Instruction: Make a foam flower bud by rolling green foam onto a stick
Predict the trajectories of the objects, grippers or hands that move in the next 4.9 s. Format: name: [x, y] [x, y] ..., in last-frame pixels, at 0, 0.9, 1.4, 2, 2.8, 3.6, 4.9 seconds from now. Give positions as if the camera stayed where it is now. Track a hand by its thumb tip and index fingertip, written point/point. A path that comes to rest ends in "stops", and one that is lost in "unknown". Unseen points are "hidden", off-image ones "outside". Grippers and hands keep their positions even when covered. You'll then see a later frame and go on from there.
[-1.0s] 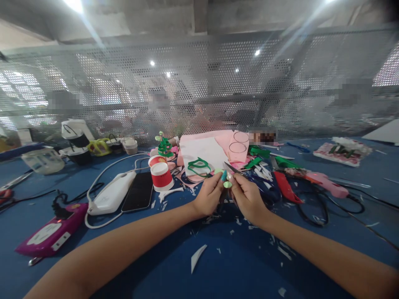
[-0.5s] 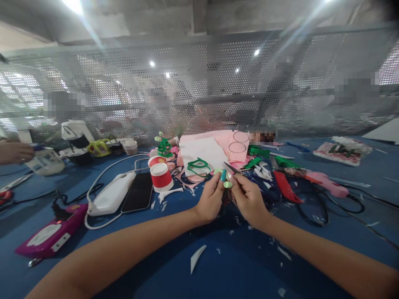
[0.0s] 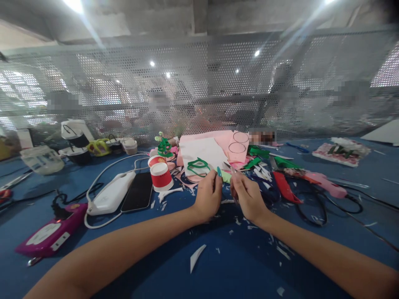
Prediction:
teal-green foam piece: [219, 172] [223, 175] [223, 176] [224, 176] [224, 176] [224, 176] [236, 187]
left hand: [220, 176]/[219, 186] [221, 179]/[223, 185] [221, 180]/[224, 182] [221, 181]/[224, 183] [222, 183]/[224, 182] [223, 183]/[225, 182] [232, 187]/[229, 169]
right hand: [233, 177]/[233, 190] [228, 180]/[225, 187] [228, 182]/[229, 192] [228, 183]/[228, 192] [229, 183]/[230, 192] [229, 182]/[228, 187] [234, 178]/[235, 186]

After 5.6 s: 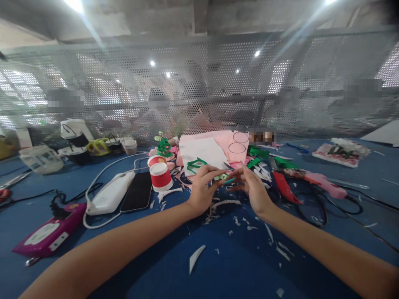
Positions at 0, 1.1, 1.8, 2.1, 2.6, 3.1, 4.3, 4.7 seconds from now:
teal-green foam piece: [229, 181] [224, 177] [224, 176] [222, 176] [211, 160] [217, 174] [257, 176] [214, 174]
thin wooden stick: hidden [210, 208] [212, 206] [211, 204] [211, 199] [227, 198] stops
pink hot glue gun: [324, 184] [324, 184] [324, 184] [324, 184] [324, 184] [324, 184] [291, 155] [269, 156]
left hand: [223, 179]/[227, 172] [221, 179]/[223, 165] [219, 177]/[223, 167] [219, 178]/[225, 172] [211, 162]/[210, 159] [218, 177]/[216, 170] [256, 183]/[259, 175] [216, 178]/[212, 169]
right hand: [244, 167]/[234, 175] [247, 164]/[232, 170] [247, 165]/[236, 171] [249, 163]/[239, 170] [224, 197]/[214, 191] [233, 184]/[228, 183] [275, 158]/[284, 176] [261, 162]/[267, 172]

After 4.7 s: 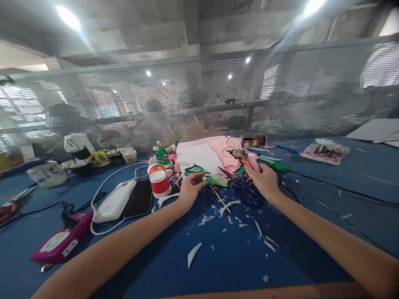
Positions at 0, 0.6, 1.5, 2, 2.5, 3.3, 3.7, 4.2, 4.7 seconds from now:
pink hot glue gun: [251, 160] [239, 172] [243, 169] [242, 169] [244, 169] [242, 169] [240, 170] [238, 171] [236, 172]
right hand: [246, 166]/[252, 174] [236, 180]/[242, 175] [240, 177]/[248, 169] [238, 178]/[246, 172] [239, 176]/[248, 172] [237, 177]/[245, 175] [236, 179]/[244, 175] [237, 180]/[242, 170] [237, 181]/[239, 171]

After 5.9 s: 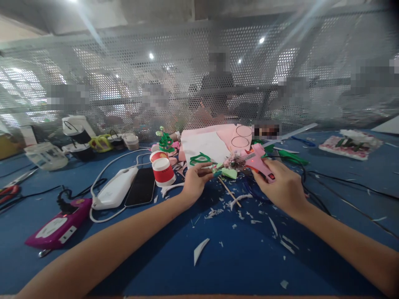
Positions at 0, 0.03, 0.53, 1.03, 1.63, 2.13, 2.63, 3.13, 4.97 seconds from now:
teal-green foam piece: [217, 173] [217, 173] [215, 169] [216, 169] [216, 169] [209, 164] [208, 166] [216, 170] [219, 172]
thin wooden stick: [229, 192] [229, 192] [229, 192] [229, 192] [229, 192] [216, 184] [235, 176] [243, 171] hidden
pink hot glue gun: [257, 161] [259, 161] [292, 157] [298, 168] [306, 174] stops
left hand: [217, 175]/[214, 165] [217, 175]/[214, 165] [216, 171]/[211, 161] [216, 171]/[212, 162] [217, 172]/[212, 163] [209, 166]/[205, 160] [209, 167]/[204, 160] [215, 173]/[212, 162] [219, 174]/[216, 167]
right hand: [256, 171]/[259, 161] [256, 170]/[260, 160] [286, 158]/[296, 172] [286, 164]/[297, 162] [228, 185]/[234, 183] [211, 190]/[219, 181] [231, 169]/[231, 175] [240, 168]/[238, 169] unknown

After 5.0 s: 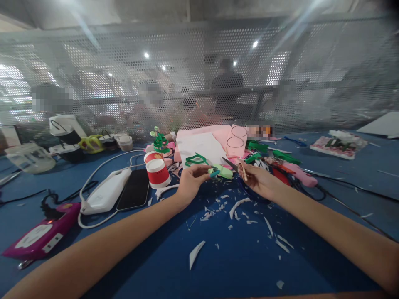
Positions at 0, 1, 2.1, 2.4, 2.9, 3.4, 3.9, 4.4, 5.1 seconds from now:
thin wooden stick: hidden [256, 171] [235, 181] stops

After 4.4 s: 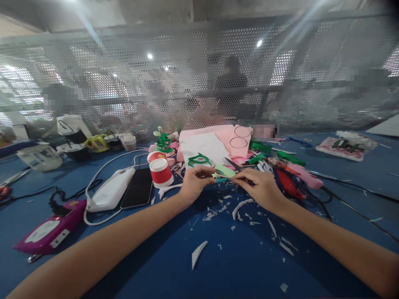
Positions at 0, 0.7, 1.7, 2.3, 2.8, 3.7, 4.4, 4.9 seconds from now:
teal-green foam piece: [221, 180] [222, 180] [221, 179] [221, 176] [221, 176] [218, 174] [218, 173] [207, 147]
thin wooden stick: [238, 182] [239, 182] [238, 183] [241, 190] [238, 197] [238, 197] [239, 196] [236, 194]
left hand: [218, 181]/[215, 172] [218, 181]/[215, 172] [220, 180]/[216, 166] [216, 175]/[213, 157] [216, 177]/[218, 166] [212, 174]/[218, 167] [212, 174]/[220, 169] [214, 175]/[209, 152]
right hand: [236, 180]/[232, 181] [236, 180]/[233, 182] [234, 179]/[234, 182] [231, 177]/[230, 182] [225, 185]/[226, 191] [225, 187]/[227, 194] [225, 185]/[228, 193] [226, 183]/[227, 188]

